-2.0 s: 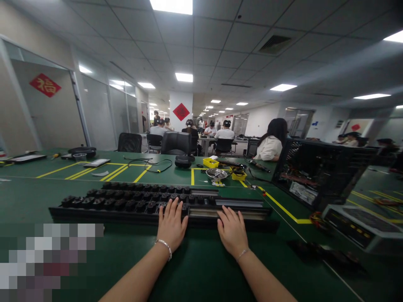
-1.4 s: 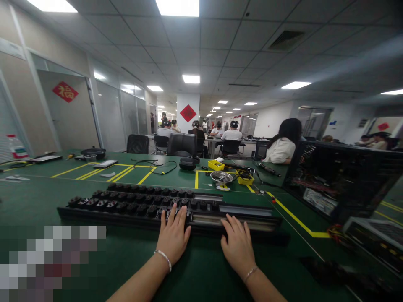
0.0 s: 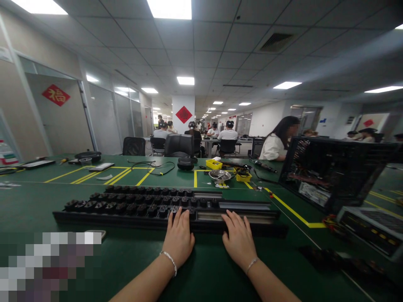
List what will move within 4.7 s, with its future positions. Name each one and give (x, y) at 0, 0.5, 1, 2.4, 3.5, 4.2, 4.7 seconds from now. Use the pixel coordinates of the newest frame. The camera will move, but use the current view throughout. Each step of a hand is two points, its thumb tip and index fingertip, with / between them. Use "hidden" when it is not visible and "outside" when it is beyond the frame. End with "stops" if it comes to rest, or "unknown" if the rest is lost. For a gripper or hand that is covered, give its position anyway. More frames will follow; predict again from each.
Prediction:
small black round plastic component: (193, 214) (195, 213) (199, 213) (203, 214) (208, 213) stops
left hand: (189, 231)/(190, 211) (190, 232)/(192, 211) (193, 234)/(196, 213) (191, 237)/(198, 217) stops
right hand: (228, 231)/(222, 216) (228, 231)/(221, 216) (212, 231)/(204, 220) (213, 231)/(205, 219) (218, 230)/(210, 219) (221, 230)/(213, 219) (222, 230)/(214, 219)

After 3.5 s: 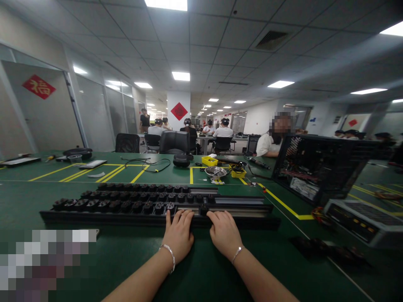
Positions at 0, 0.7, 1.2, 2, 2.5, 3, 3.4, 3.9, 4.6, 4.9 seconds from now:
small black round plastic component: (204, 209) (206, 208) (207, 209) (209, 208) (209, 209) (209, 210) (210, 209) stops
right hand: (214, 225)/(206, 215) (217, 225)/(209, 215) (218, 225)/(210, 215) (219, 225)/(211, 215) (220, 226)/(211, 216) (220, 226)/(211, 216) (221, 226)/(212, 217) (222, 227)/(213, 215) stops

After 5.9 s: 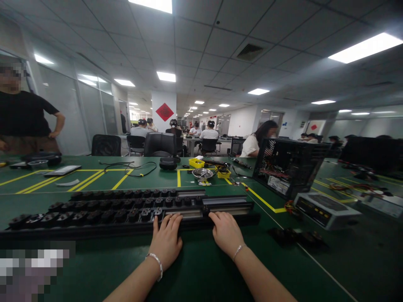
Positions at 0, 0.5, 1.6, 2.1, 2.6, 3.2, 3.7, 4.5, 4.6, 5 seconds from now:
small black round plastic component: (206, 211) (208, 210) (211, 210) (212, 210) (214, 210) (216, 210) (219, 210) stops
right hand: (217, 225)/(208, 216) (219, 224)/(211, 215) (222, 224)/(214, 216) (223, 223)/(215, 216) (224, 222)/(217, 216) (225, 222)/(220, 218) (217, 213)/(218, 205) (215, 211)/(219, 201) stops

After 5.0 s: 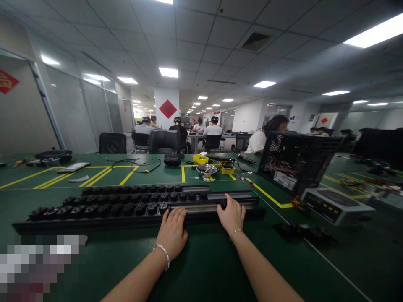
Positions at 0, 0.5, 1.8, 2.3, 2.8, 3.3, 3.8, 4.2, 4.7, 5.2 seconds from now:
small black round plastic component: (224, 204) (225, 203) (228, 202) (229, 202) (231, 202) (231, 202) (232, 202) stops
right hand: (221, 205)/(225, 195) (223, 205)/(227, 196) (227, 205)/(229, 195) (228, 206)/(229, 195) (229, 205)/(230, 196) (229, 205)/(231, 196) (230, 205)/(233, 196) stops

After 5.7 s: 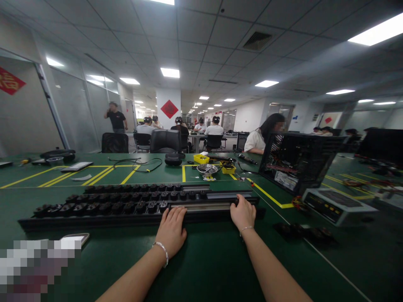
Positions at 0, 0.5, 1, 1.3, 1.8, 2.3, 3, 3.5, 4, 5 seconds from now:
small black round plastic component: (237, 201) (239, 201) (241, 201) (242, 201) (245, 201) (246, 201) (248, 201) (251, 201) (253, 201) (261, 203)
right hand: (235, 204)/(237, 196) (237, 204)/(239, 196) (239, 204)/(241, 196) (239, 204)/(242, 196) (243, 204)/(246, 197) (243, 204)/(247, 197) (246, 203)/(250, 196) (248, 204)/(253, 197) (249, 202)/(256, 198) (256, 202)/(261, 201)

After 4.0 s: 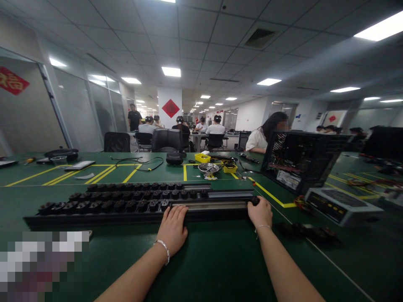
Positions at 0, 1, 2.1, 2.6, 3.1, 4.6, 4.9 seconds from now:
small black round plastic component: (255, 200) (263, 202) (271, 203) (273, 204) (280, 206) hidden hidden
right hand: (251, 201)/(258, 197) (258, 201)/(262, 200) (264, 201)/(271, 202) (266, 201)/(274, 204) (272, 203)/(280, 206) (248, 207)/(250, 198) (231, 206)/(228, 199)

